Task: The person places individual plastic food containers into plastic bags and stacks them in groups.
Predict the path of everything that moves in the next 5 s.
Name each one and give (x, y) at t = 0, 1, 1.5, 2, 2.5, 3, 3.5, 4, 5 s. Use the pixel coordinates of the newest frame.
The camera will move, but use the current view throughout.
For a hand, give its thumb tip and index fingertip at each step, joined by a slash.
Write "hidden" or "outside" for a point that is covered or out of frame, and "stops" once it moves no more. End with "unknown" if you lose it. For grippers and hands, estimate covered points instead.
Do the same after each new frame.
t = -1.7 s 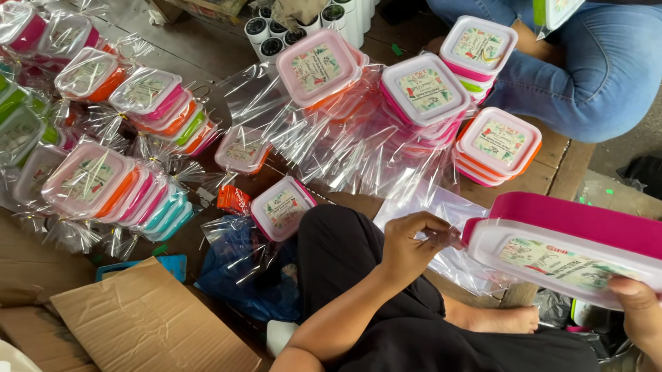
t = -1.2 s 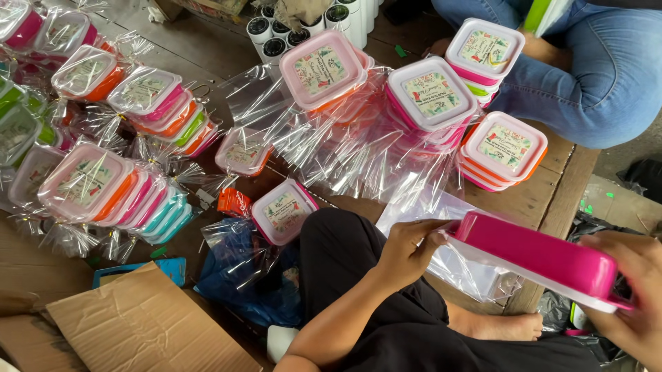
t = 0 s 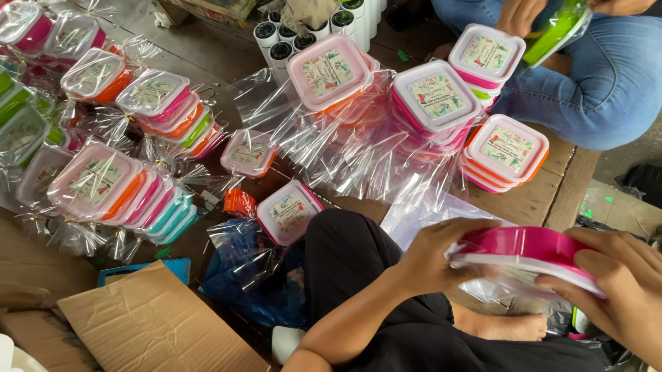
pink food container with white lid: (528, 260) (574, 272) (616, 293) (619, 225) (595, 228) (577, 253) (596, 295) (604, 317) (544, 301)
clear plastic bag: (502, 274) (537, 286) (569, 310) (583, 269) (585, 281) (579, 295) (601, 306) (609, 320) (553, 290)
left hand: (491, 284)/(495, 224) (507, 289)/(519, 198) (526, 291)/(548, 227) (526, 245)/(521, 204) (531, 252)/(531, 210) (535, 269)/(531, 220) (584, 261)/(588, 251) (634, 309)/(640, 306) (535, 286)/(528, 258)
right hand: (545, 287)/(580, 257) (595, 286)/(611, 270) (653, 312)/outside (589, 276)/(618, 237) (599, 258)/(585, 267) (608, 275)/(613, 271) (652, 305)/(642, 294) (601, 326)/(585, 322) (578, 303)/(568, 307)

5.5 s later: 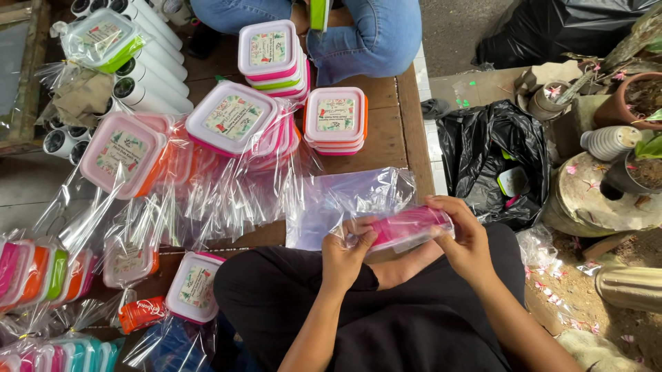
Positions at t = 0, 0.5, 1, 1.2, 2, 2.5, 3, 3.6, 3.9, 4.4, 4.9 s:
pink food container with white lid: (407, 229) (412, 244) (403, 228) (403, 231) (408, 242) (392, 216) (398, 218) (388, 210) (410, 197) (424, 212) (401, 199)
clear plastic bag: (403, 225) (412, 232) (403, 220) (403, 226) (417, 218) (397, 172) (403, 183) (397, 175) (432, 147) (437, 160) (407, 154)
left hand: (380, 231)/(375, 230) (387, 249)/(385, 231) (375, 242)/(375, 233) (377, 241)/(374, 232) (374, 247)/(370, 221) (337, 200)/(352, 210) (346, 189)/(347, 214) (337, 226)/(335, 204) (340, 216)/(349, 220) (365, 245)/(355, 202) (362, 214)/(352, 196)
right hand: (428, 226)/(427, 208) (451, 206)/(434, 213) (430, 229)/(450, 202) (439, 218)/(444, 215) (458, 211)/(463, 221) (421, 181)/(415, 171) (422, 203)/(425, 186) (419, 165)/(413, 176) (466, 150)/(450, 157) (481, 163)/(472, 154) (446, 210)/(458, 199)

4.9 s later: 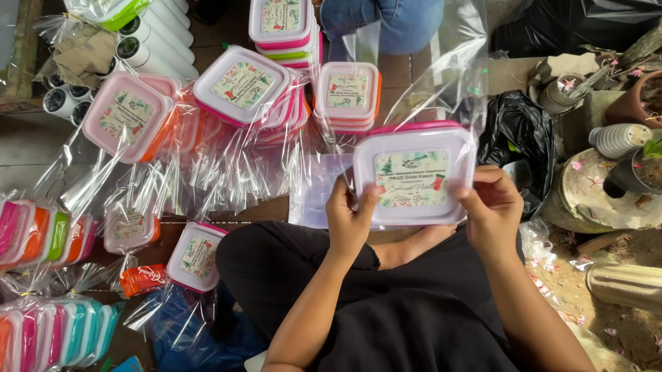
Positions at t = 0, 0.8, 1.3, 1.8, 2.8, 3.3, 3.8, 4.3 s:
pink food container with white lid: (414, 176) (408, 184) (424, 191) (392, 210) (394, 215) (384, 216) (390, 206) (406, 215)
clear plastic bag: (424, 129) (416, 150) (435, 147) (407, 183) (415, 187) (400, 203) (409, 199) (414, 213)
left hand: (373, 188)/(363, 171) (352, 192)/(353, 191) (341, 183)/(350, 191) (316, 184)/(319, 184) (354, 207)/(356, 188) (360, 203)/(355, 194) (358, 211)/(349, 208) (367, 214)/(363, 212)
right hand: (459, 189)/(472, 179) (459, 187)/(461, 187) (457, 186)/(463, 178) (427, 241)/(423, 202) (421, 209)/(425, 181) (412, 196)/(405, 199) (453, 185)/(449, 189) (465, 193)/(452, 197)

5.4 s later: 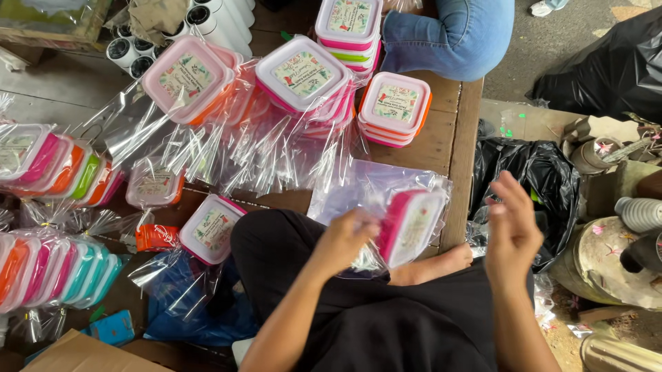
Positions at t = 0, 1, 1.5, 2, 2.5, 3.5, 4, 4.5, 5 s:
pink food container with white lid: (410, 227) (177, 68) stops
clear plastic bag: (393, 229) (178, 101) stops
clear plastic bag: (383, 202) (383, 202) (388, 202) (392, 211) (390, 207) (393, 206) (393, 205) (464, 218) (460, 202)
left hand: (377, 227)/(374, 225) (163, 138)/(196, 138) (403, 250)/(407, 220) (389, 251)/(390, 250) (395, 251)/(396, 248) (390, 253)/(400, 235) (391, 255)/(403, 229) (392, 254)/(390, 221) (371, 210)/(386, 180)
right hand: (495, 206)/(493, 189) (423, 229)/(431, 212) (431, 220)/(435, 209) (414, 237)/(427, 238) (400, 227)/(411, 216) (426, 215)/(434, 225) (417, 221)/(419, 220) (491, 227)/(477, 218) (459, 231)/(451, 211)

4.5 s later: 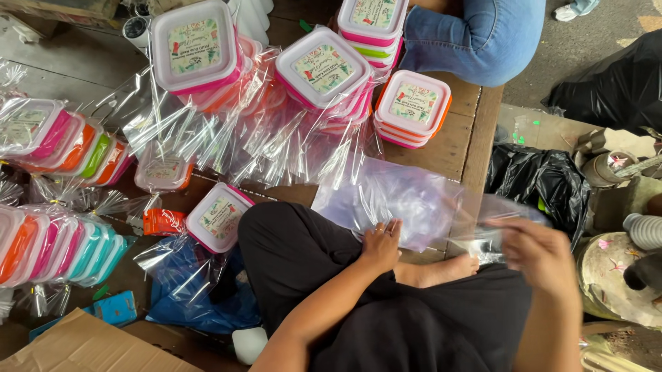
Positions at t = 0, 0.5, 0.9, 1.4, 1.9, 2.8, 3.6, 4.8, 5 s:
clear plastic bag: (481, 222) (476, 205) (402, 217) (410, 222) (412, 228) (418, 227) (414, 229) (423, 230) (422, 231)
left hand: (400, 252)/(399, 219) (387, 207)/(403, 177) (385, 196)/(388, 194) (407, 220)/(397, 216) (409, 219)/(400, 213) (406, 219)/(403, 220) (409, 220)/(408, 219) (398, 221)/(410, 219) (399, 222)/(412, 221)
right hand: (508, 234)/(495, 223) (473, 235)/(466, 214) (403, 273)/(404, 263) (435, 228)/(468, 182) (440, 226)/(443, 228) (453, 225)/(461, 210) (443, 231)/(453, 212) (429, 272)/(421, 216) (437, 241)/(421, 219)

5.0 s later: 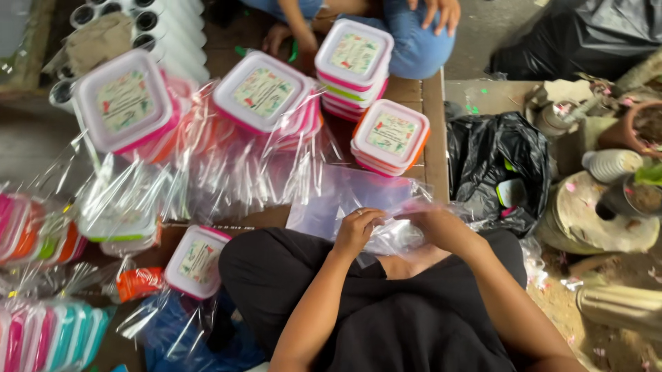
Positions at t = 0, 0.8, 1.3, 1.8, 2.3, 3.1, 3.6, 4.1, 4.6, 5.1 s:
clear plastic bag: (398, 222) (394, 227) (391, 212) (391, 208) (390, 209) (389, 218) (387, 210) (386, 220) (374, 230) (359, 238)
orange food container with white lid: (391, 132) (391, 132) (391, 132) (395, 132) (446, 111) (423, 163) (412, 170) (390, 184) (387, 195) (368, 204)
left hand: (373, 219)/(385, 216) (380, 216)/(378, 210) (363, 203)/(362, 200) (363, 202)/(362, 197) (360, 202)/(361, 197) (365, 206)/(362, 198) (364, 201)/(362, 201) (372, 214)/(363, 192) (359, 222)/(363, 192) (327, 226)/(339, 198)
right hand: (412, 228)/(391, 212) (395, 272)/(387, 213) (468, 123)/(463, 113) (412, 127)/(430, 103) (475, 121)/(488, 112) (467, 143)/(470, 146) (459, 152)/(456, 158) (415, 167)/(408, 166) (420, 187)/(403, 177) (399, 218)/(391, 198)

